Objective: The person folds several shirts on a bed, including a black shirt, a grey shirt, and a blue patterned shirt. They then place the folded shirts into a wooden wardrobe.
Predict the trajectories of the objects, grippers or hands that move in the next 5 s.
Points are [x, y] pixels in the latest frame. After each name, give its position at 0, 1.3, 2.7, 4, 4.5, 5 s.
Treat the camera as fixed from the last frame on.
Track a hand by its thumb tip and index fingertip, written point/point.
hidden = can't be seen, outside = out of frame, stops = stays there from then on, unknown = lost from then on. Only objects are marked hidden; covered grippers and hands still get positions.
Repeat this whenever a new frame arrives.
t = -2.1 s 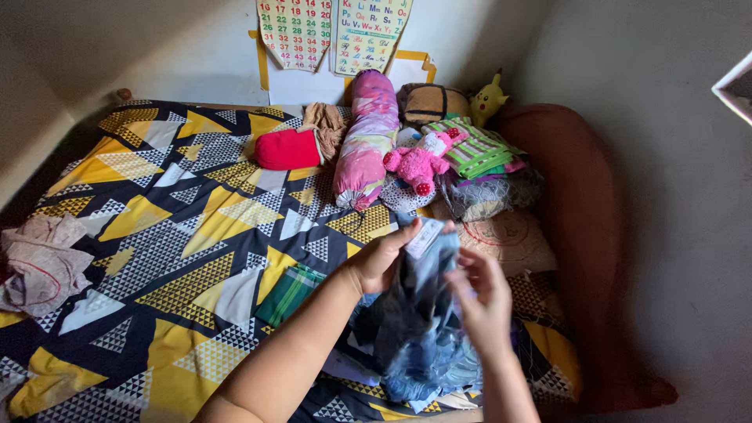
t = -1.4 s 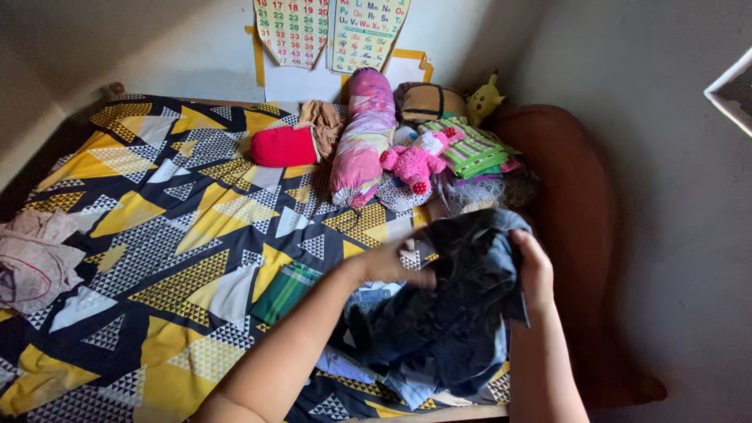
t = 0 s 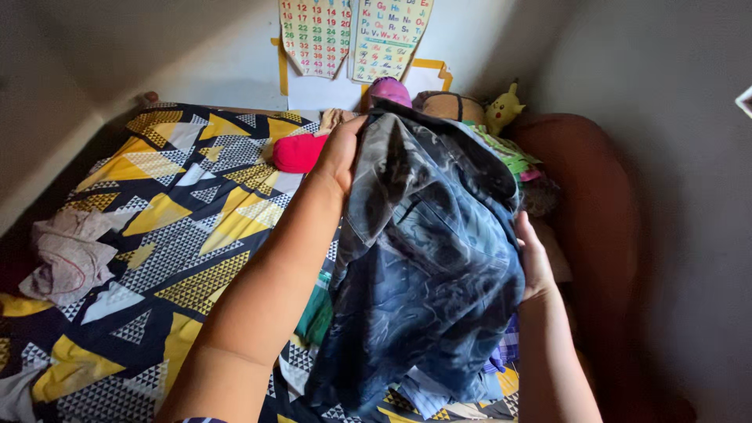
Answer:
dark blue-grey patterned shirt: [423, 253] [460, 193] [406, 224] [398, 185] [388, 194] [421, 255]
left hand: [378, 115]/[394, 127] [348, 94]/[355, 88] [339, 107]/[353, 113] [336, 13]/[357, 14] [350, 59]/[374, 65] [422, 189]/[439, 200]
right hand: [522, 215]/[482, 216] [628, 117]/[616, 125] [529, 162]/[506, 164] [456, 261]/[440, 258] [439, 283]/[437, 265] [485, 259]/[464, 227]

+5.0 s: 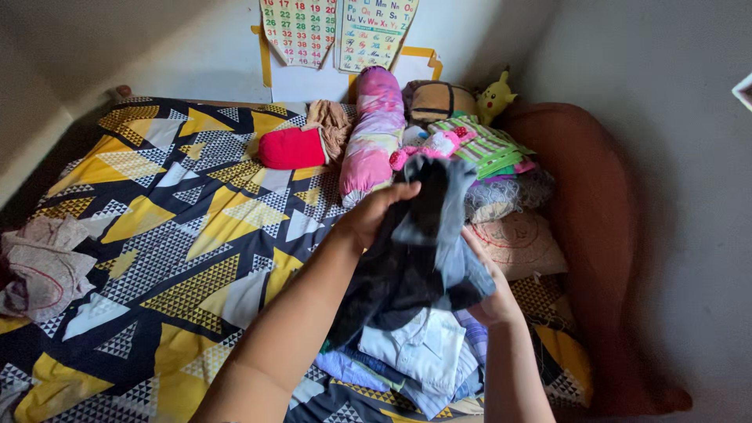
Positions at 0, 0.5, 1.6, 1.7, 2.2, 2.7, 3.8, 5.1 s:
dark blue-grey patterned shirt: [414, 253] [424, 277] [422, 292] [422, 293] [412, 286] [482, 251] [544, 291] [544, 291]
folded white collared shirt: [417, 344] [417, 344] [417, 344] [417, 344] [417, 344] [417, 344] [419, 329] [466, 293]
left hand: [415, 188]/[432, 198] [378, 203]/[402, 203] [391, 226]/[434, 241] [392, 226]/[435, 242] [420, 213]/[457, 226] [431, 236]/[441, 215] [374, 342]/[354, 335] [407, 263]/[419, 270]
right hand: [479, 257]/[457, 225] [510, 255]/[494, 230] [511, 263]/[497, 236] [511, 262]/[497, 236] [454, 280]/[460, 245] [589, 202]/[578, 199] [442, 347]/[463, 339] [519, 315]/[509, 313]

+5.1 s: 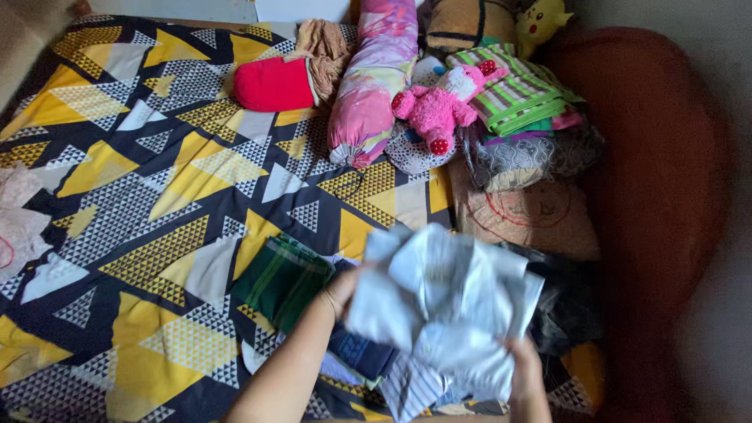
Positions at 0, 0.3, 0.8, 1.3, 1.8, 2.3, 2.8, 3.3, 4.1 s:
folded white collared shirt: [444, 303] [435, 343] [487, 298] stops
folded light blue striped shirt: [412, 385] [412, 385] [412, 385] [422, 343] [375, 294] [364, 292] [381, 314] [374, 320] [372, 317]
left hand: [372, 262]/[389, 267] [397, 330]/[394, 318] [379, 322]/[370, 316] [382, 313]/[378, 308] [369, 266]/[402, 261] [351, 256]/[403, 257] [289, 255]/[312, 264] [328, 315]/[309, 293] [322, 319]/[326, 318]
right hand: [508, 337]/[497, 330] [467, 346]/[462, 342] [490, 332]/[506, 343] [427, 334]/[428, 331] [339, 373]/[341, 320] [439, 351]/[453, 323] [439, 335]/[453, 320] [418, 333]/[440, 322] [414, 325]/[415, 319]

